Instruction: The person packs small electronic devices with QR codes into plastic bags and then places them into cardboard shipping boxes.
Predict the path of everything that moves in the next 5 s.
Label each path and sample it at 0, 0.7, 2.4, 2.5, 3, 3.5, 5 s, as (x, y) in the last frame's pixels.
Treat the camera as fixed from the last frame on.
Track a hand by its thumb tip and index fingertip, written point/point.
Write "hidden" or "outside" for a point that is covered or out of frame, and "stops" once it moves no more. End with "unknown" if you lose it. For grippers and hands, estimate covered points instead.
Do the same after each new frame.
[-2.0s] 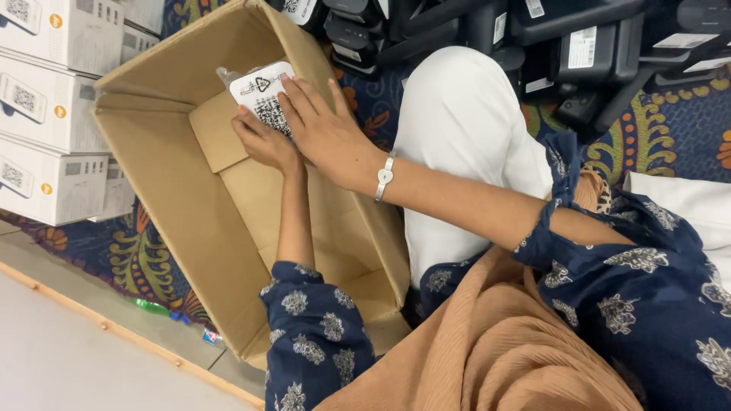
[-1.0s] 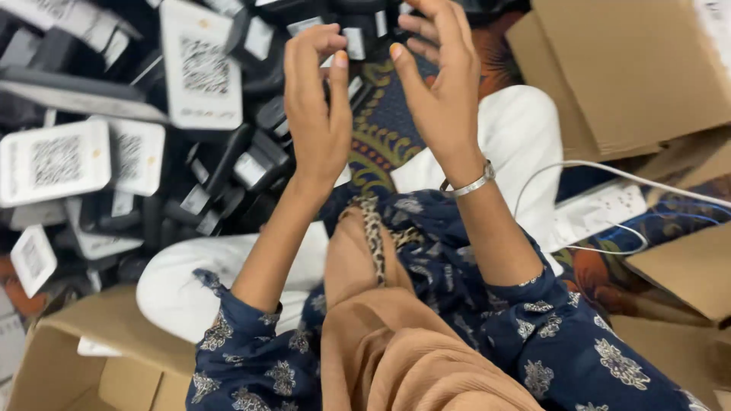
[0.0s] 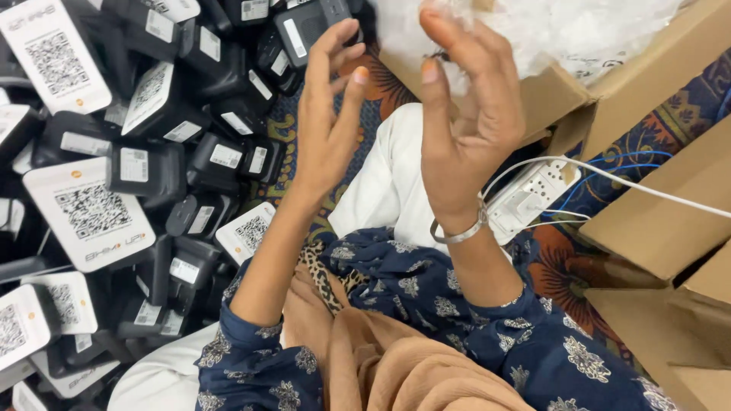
black device with white QR code face: (249, 233) (249, 233) (249, 233) (249, 233) (249, 233) hidden (404, 114)
clear plastic bag: (428, 40) (268, 169) (332, 208) (328, 211) (234, 208) (223, 190) (268, 191)
left hand: (361, 74)/(347, 32) (225, 174)/(247, 170) (263, 173)/(248, 154) (272, 178)/(264, 167) (162, 190)/(167, 203) (302, 202)/(270, 168) (305, 202)/(309, 166)
right hand: (429, 66)/(438, 32) (318, 147)/(320, 124) (301, 238)/(294, 153) (300, 250)/(289, 158) (317, 245)/(293, 157) (319, 218)/(309, 151) (448, 118)/(438, 114)

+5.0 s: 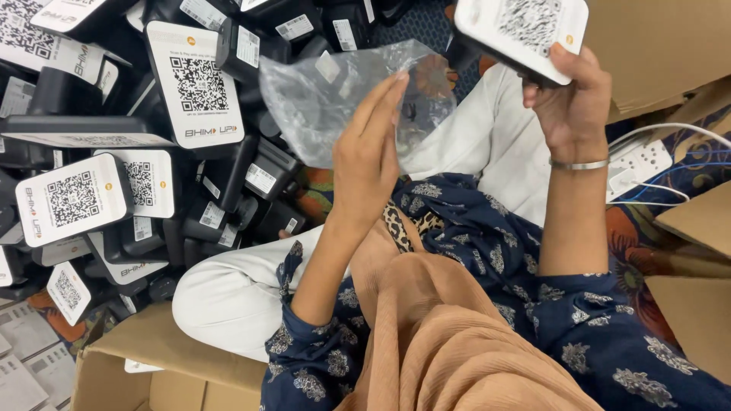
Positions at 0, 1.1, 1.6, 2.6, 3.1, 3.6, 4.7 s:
black device with white QR code face: (520, 29) (443, 92) (375, 142) (340, 163) (345, 158) (347, 159) (366, 128)
clear plastic bag: (343, 103) (360, 108) (366, 127) (343, 138) (348, 133) (350, 119) (367, 130)
left hand: (380, 124)/(400, 77) (379, 150)/(396, 85) (382, 154)/(399, 86) (304, 142)/(320, 95) (302, 125)/(305, 115) (338, 132)/(329, 116) (367, 120)/(345, 108)
right hand: (552, 49)/(536, 44) (496, 65)/(483, 88) (414, 138)/(409, 134) (362, 118)/(345, 112) (401, 122)/(402, 108) (378, 135)/(370, 112) (390, 90)/(393, 93)

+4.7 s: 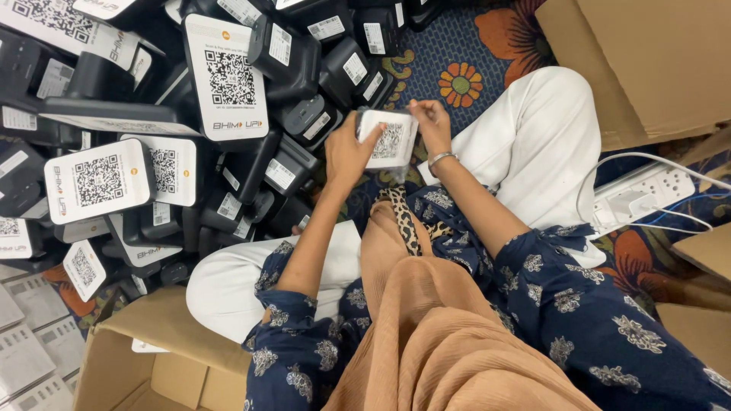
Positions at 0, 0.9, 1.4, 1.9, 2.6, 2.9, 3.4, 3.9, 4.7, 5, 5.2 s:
black device with white QR code face: (386, 139) (291, 193) outside (187, 372) (208, 365) (206, 368) outside stops
clear plastic bag: (386, 142) (282, 182) (112, 409) (179, 373) (200, 367) (198, 369) outside stops
left hand: (388, 131)/(366, 118) (293, 198)/(233, 166) outside/(117, 387) (170, 378)/(186, 361) (194, 367)/(197, 359) (191, 367)/(176, 380) (111, 323)/(83, 314) (443, 105)/(456, 69) (650, 5)/outside (569, 19)/outside (486, 56)/outside
right hand: (412, 104)/(414, 107) (317, 189)/(298, 132) outside/(92, 389) (226, 393)/(144, 365) (220, 380)/(161, 361) (219, 383)/(173, 362) (196, 336)/(160, 322) (515, 94)/(520, 72) outside unknown

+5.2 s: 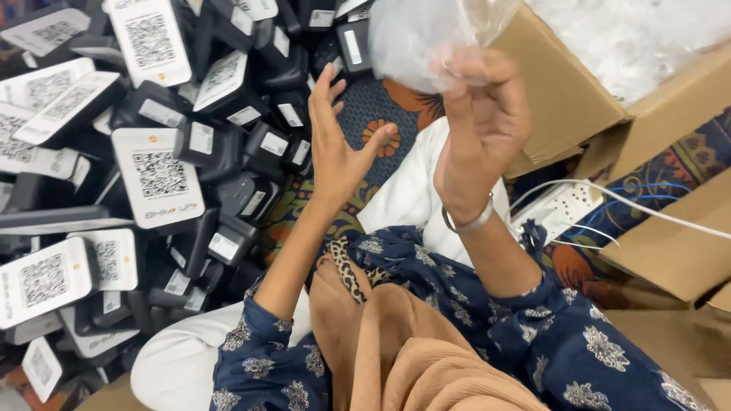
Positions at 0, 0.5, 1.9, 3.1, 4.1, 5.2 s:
clear plastic bag: (434, 40) (357, 136) (350, 237) (303, 217) (241, 205) (274, 217)
left hand: (383, 120)/(339, 69) (299, 185)/(312, 174) (291, 196)/(286, 180) (224, 201)/(223, 208) (192, 232)/(201, 230) (226, 216)/(237, 200)
right hand: (457, 74)/(460, 68) (418, 136)/(408, 137) (332, 253)/(310, 216) (372, 229)/(347, 174) (372, 191)/(364, 188) (305, 229)/(332, 193)

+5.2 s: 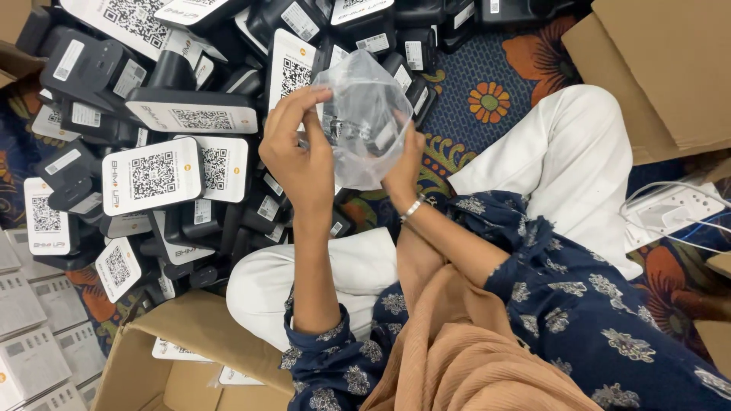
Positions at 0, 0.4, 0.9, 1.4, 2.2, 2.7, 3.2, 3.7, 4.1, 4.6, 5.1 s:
black device with white QR code face: (371, 128) (450, 127) (458, 111) (443, 134) (533, 112) (471, 152) (443, 160) (410, 161) (408, 167) (421, 182) (421, 185)
clear plastic bag: (363, 120) (385, 125) (397, 125) (391, 116) (423, 146) (399, 162) (411, 141) (411, 152) (411, 159) (431, 165) (437, 154)
left hand: (308, 110)/(325, 92) (337, 111)/(351, 92) (357, 120)/(364, 99) (363, 137)/(361, 90) (408, 169)/(422, 109) (415, 171)/(424, 106) (417, 176)/(424, 106) (447, 187)/(462, 115) (455, 182)/(447, 118) (385, 135)/(372, 98) (388, 148)/(384, 131)
right hand: (363, 150)/(399, 113) (444, 152)/(455, 100) (437, 126)/(458, 69) (448, 166)/(456, 105) (589, 62)/(554, 66) (497, 107)/(483, 116) (468, 140)/(468, 124) (449, 159)/(444, 131) (438, 165)/(436, 126) (452, 143)/(451, 130) (484, 145)/(491, 104)

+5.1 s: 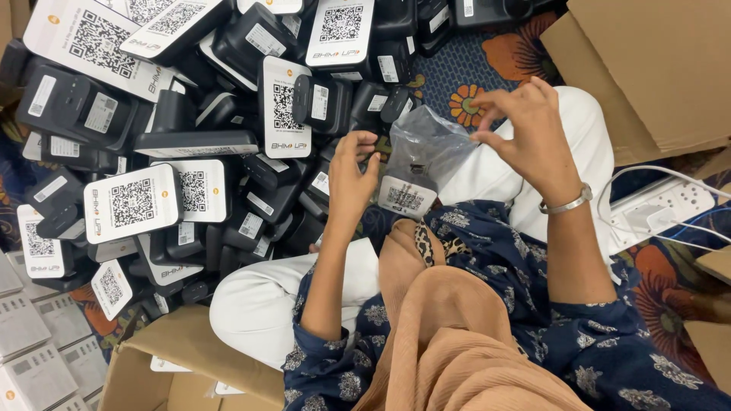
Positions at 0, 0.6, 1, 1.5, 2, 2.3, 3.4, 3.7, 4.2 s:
black device with white QR code face: (409, 188) (410, 195) (415, 195) (408, 185) (360, 103) (393, 108) outside (159, 410) (176, 370)
clear plastic bag: (423, 158) (412, 177) (415, 189) (408, 184) (372, 104) (384, 98) outside outside (170, 372)
left hand: (376, 154)/(371, 137) (399, 166)/(395, 154) (429, 186)/(421, 156) (410, 158)/(393, 157) (313, 129)/(327, 120) (363, 153)/(352, 133) outside outside (144, 394)/(162, 382)
right hand: (467, 148)/(471, 108) (417, 170)/(410, 119) (415, 167)/(412, 149) (440, 137)/(434, 135) (451, 122)/(431, 114) (400, 147)/(401, 105) outside (216, 387)/(170, 408) (211, 374)/(186, 377)

